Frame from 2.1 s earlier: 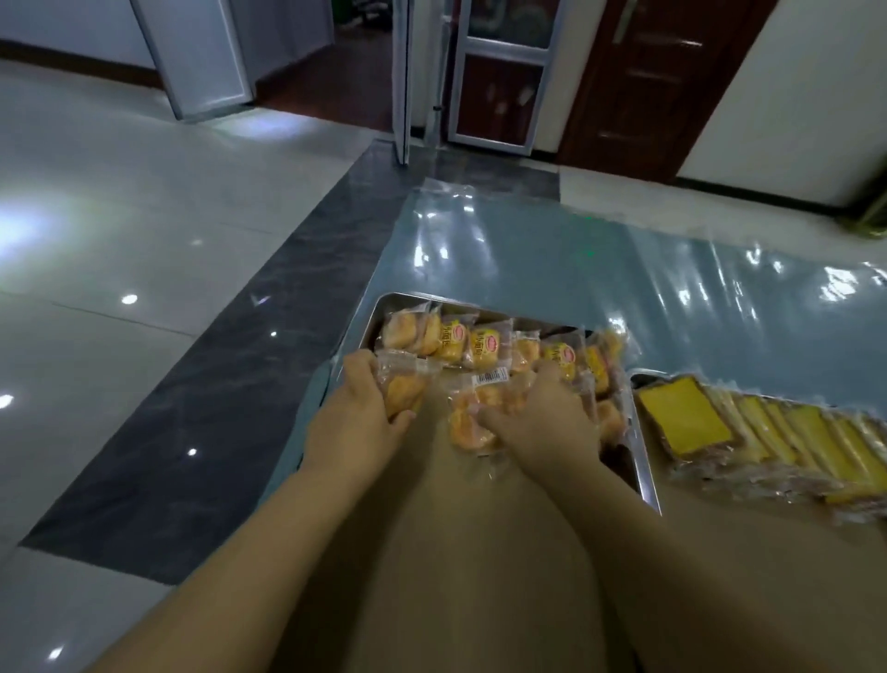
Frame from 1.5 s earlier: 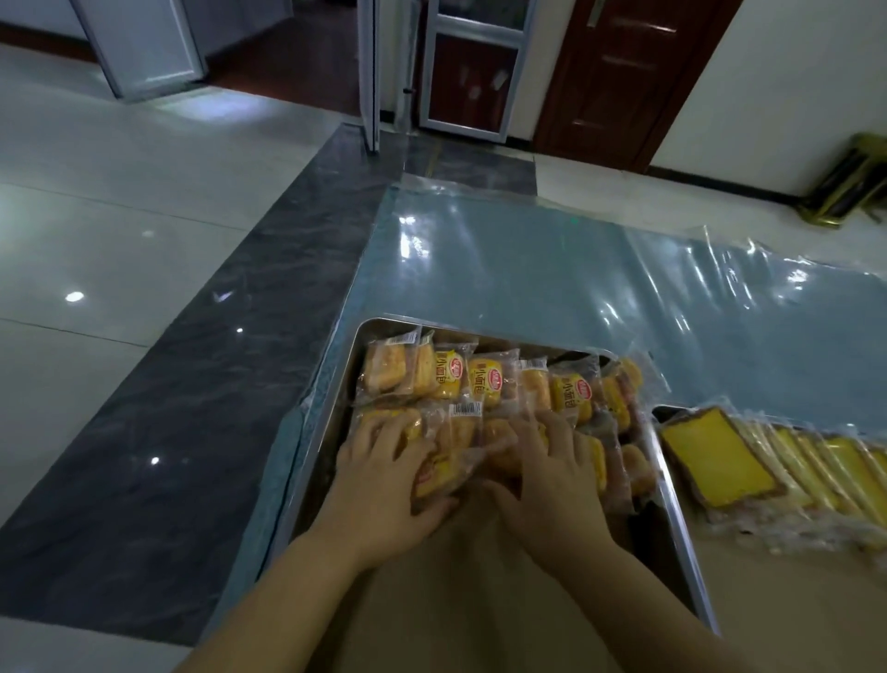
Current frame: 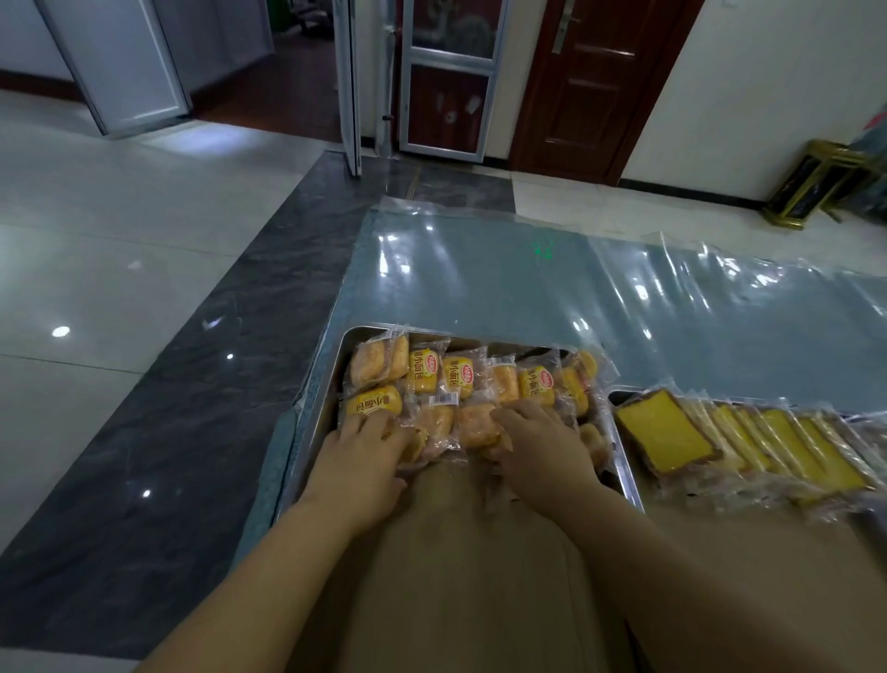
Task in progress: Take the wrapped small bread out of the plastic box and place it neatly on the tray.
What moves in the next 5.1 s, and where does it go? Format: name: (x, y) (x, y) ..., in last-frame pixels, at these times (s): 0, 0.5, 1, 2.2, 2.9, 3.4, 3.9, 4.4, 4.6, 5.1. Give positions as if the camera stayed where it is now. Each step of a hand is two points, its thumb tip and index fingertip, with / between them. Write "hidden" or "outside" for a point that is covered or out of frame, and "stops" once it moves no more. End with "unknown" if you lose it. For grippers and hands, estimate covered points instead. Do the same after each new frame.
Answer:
left hand: (409, 473)/(414, 423) (631, 605)/(612, 535) outside outside outside outside outside outside outside outside
right hand: (499, 442)/(487, 407) (741, 599)/(727, 539) outside outside outside outside outside outside outside outside

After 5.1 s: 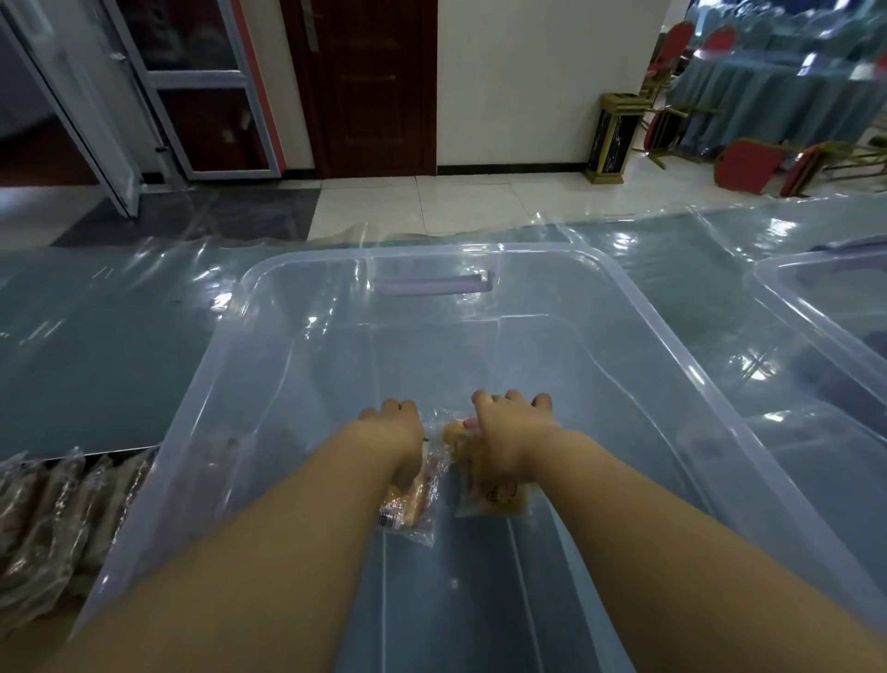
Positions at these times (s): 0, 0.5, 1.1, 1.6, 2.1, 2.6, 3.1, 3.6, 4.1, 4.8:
wrapped small bread: (409, 502) (403, 517) (386, 444) hidden hidden hidden hidden hidden outside outside
wrapped small bread: (498, 490) (496, 495) (523, 461) outside hidden hidden hidden outside outside outside
wrapped small bread: hidden hidden hidden (518, 419) hidden hidden outside hidden hidden outside
wrapped small bread: (460, 437) (462, 445) (483, 391) (351, 311) hidden hidden outside outside outside outside
left hand: (403, 484)/(402, 415) (405, 505)/(395, 427) (419, 405)/(401, 364) unknown
right hand: (470, 473)/(476, 412) (465, 485)/(479, 417) (487, 449)/(510, 392) outside/(402, 282) unknown

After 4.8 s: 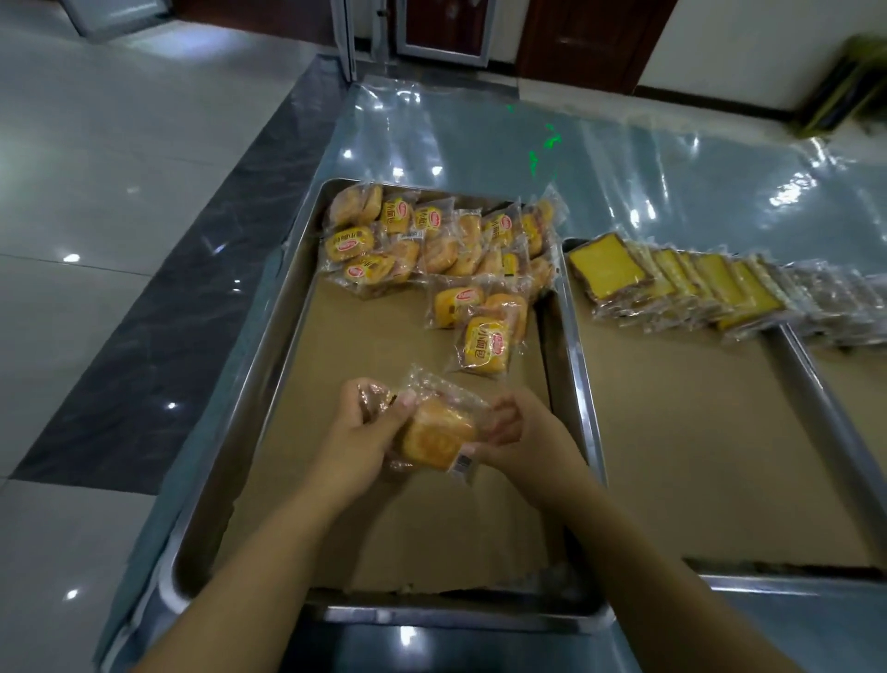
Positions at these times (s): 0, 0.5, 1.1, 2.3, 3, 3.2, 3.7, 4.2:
wrapped small bread: (438, 433) (513, 429) (489, 448) (513, 496) (517, 537) (528, 540) stops
wrapped small bread: (380, 408) (393, 443) (400, 449) (421, 494) (434, 536) (424, 539) stops
wrapped small bread: (485, 343) (485, 343) (485, 343) (485, 343) (485, 343) (485, 343) (489, 346) (461, 386)
left hand: (413, 396)/(393, 395) (384, 419)/(378, 408) (397, 461)/(413, 430) (403, 500)/(443, 489) (455, 564)/(455, 511) (468, 482)/(450, 450) (490, 347)/(462, 317) (446, 378)/(453, 338)
right hand: (463, 450)/(481, 415) (539, 443)/(540, 439) (506, 462)/(503, 422) (509, 519)/(503, 476) (513, 553)/(505, 496) (519, 499)/(514, 453) (540, 353)/(540, 336) (509, 322)/(523, 315)

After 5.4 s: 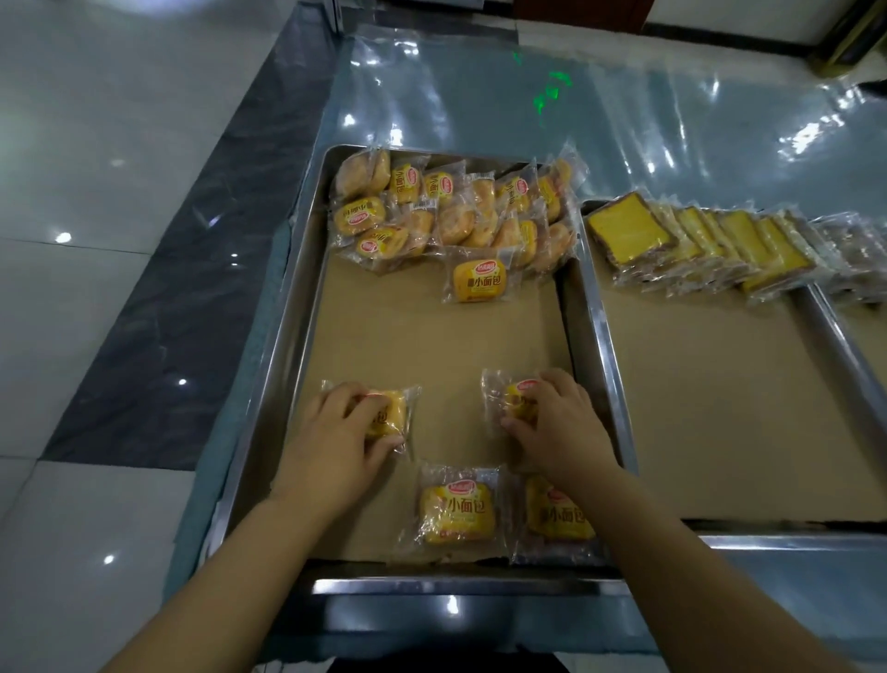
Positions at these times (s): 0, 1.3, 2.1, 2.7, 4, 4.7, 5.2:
wrapped small bread: (380, 415) (345, 514) stops
wrapped small bread: (521, 400) (541, 438) stops
wrapped small bread: (480, 279) (480, 275) (461, 327) (476, 329) (445, 431) stops
wrapped small bread: (381, 243) (381, 243) (389, 239) (373, 344) (355, 421) hidden hidden
left hand: (398, 434)/(386, 393) (477, 273)/(443, 238) (403, 247)/(391, 217) (360, 359)/(340, 359) (391, 432)/(379, 379) (541, 271)/(541, 243) (535, 258)/(530, 255)
right hand: (502, 414)/(523, 382) (530, 335)/(544, 313) (465, 307)/(496, 294) (482, 321)/(508, 310) (457, 397)/(482, 361) (579, 250)/(598, 241) (575, 249)/(574, 247)

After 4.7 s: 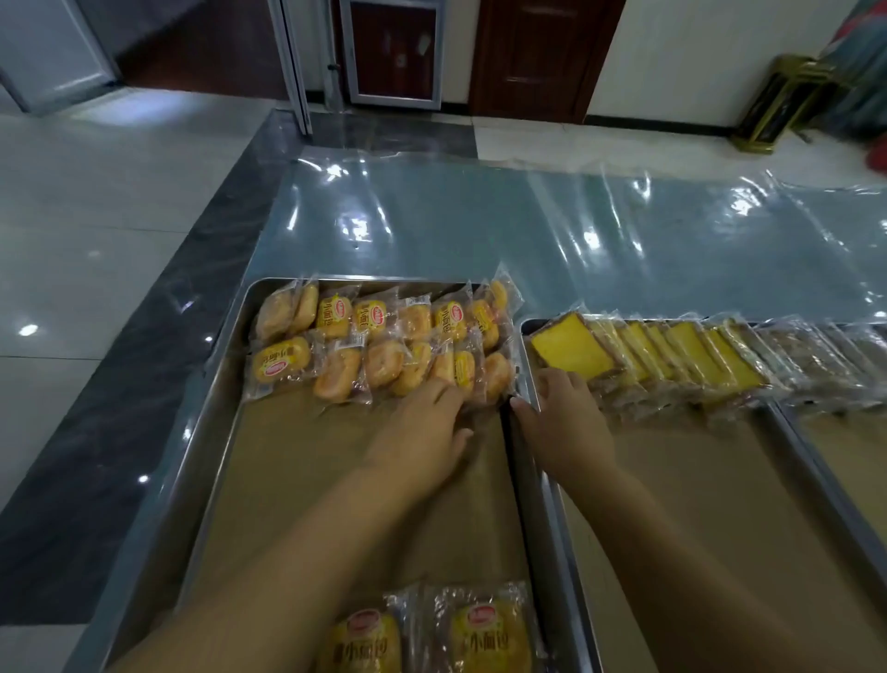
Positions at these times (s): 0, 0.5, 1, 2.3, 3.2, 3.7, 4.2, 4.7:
wrapped small bread: (464, 370) (463, 373) (437, 486) (375, 489) (368, 524) stops
wrapped small bread: (496, 376) (493, 380) (503, 424) (452, 506) (481, 539) stops
wrapped small bread: (281, 359) (281, 359) (281, 359) (281, 359) (281, 359) (285, 368) (274, 461) (283, 535)
wrapped small bread: (338, 373) (338, 373) (338, 373) (338, 373) (338, 373) (338, 373) (352, 390) (361, 456)
left hand: (473, 426)/(472, 391) (470, 402)/(466, 395) (411, 543)/(430, 505) (392, 515)/(380, 468) (306, 419)/(303, 387) (301, 401)/(294, 371) (282, 475)/(278, 420) (305, 530)/(266, 483)
right hand: (514, 395)/(535, 380) (515, 385)/(514, 381) (533, 431)/(536, 439) (437, 537)/(447, 482) (404, 429)/(431, 413) (336, 385)/(366, 355) (364, 398)/(362, 380) (391, 467)/(379, 474)

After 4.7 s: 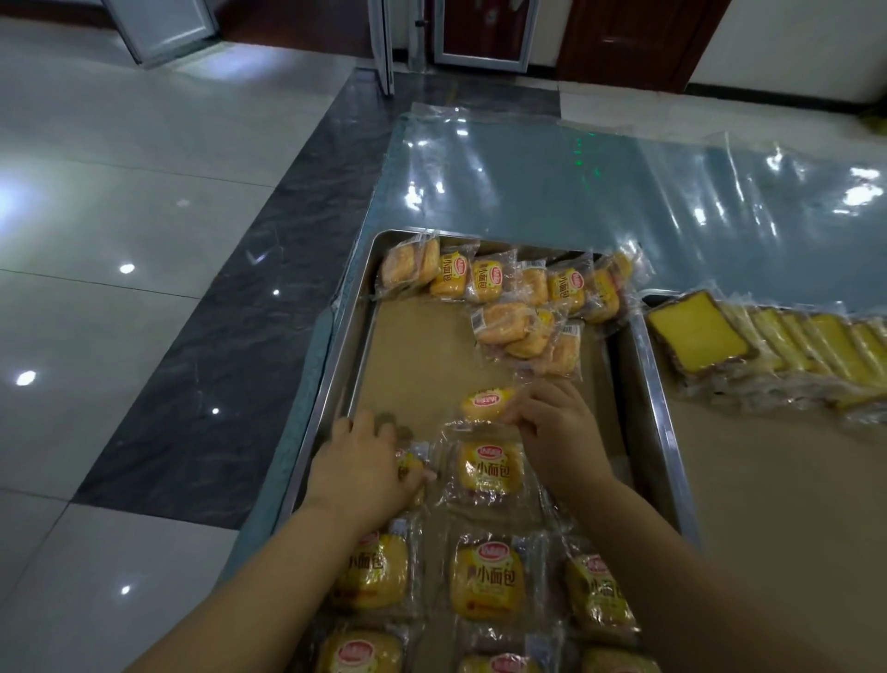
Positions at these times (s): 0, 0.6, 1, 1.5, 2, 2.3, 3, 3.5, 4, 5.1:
wrapped small bread: (406, 466) (388, 493) stops
wrapped small bread: (488, 405) (454, 414) (432, 389) (418, 381) (407, 392) (410, 395) (407, 393) (376, 394) stops
wrapped small bread: (503, 323) (503, 323) (504, 318) (490, 326) (484, 393) (481, 397) (487, 400) (491, 413) (483, 419) (483, 419)
wrapped small bread: (534, 334) (534, 334) (534, 334) (534, 334) (534, 334) (534, 334) (526, 335) (528, 328) (608, 340) (567, 404)
wrapped small bread: (559, 352) (559, 352) (559, 352) (559, 352) (559, 352) (559, 352) (559, 352) (562, 350) (566, 348) (496, 346)
left hand: (436, 464)/(395, 418) (405, 407)/(429, 373) (434, 408)/(439, 376) (429, 390)/(422, 364) (418, 404)/(404, 367) (431, 401)/(428, 367) (445, 386)/(442, 358) (493, 414)/(498, 384) (564, 360)/(542, 362) (501, 351)/(495, 326)
right hand: (518, 419)/(510, 423) (500, 402)/(478, 412) (498, 339)/(497, 321) (512, 323)/(513, 307) (481, 425)/(475, 391) (483, 412)/(482, 369) (519, 365)/(542, 342) (550, 338)/(541, 309) (621, 364)/(633, 337) (546, 407)/(582, 381)

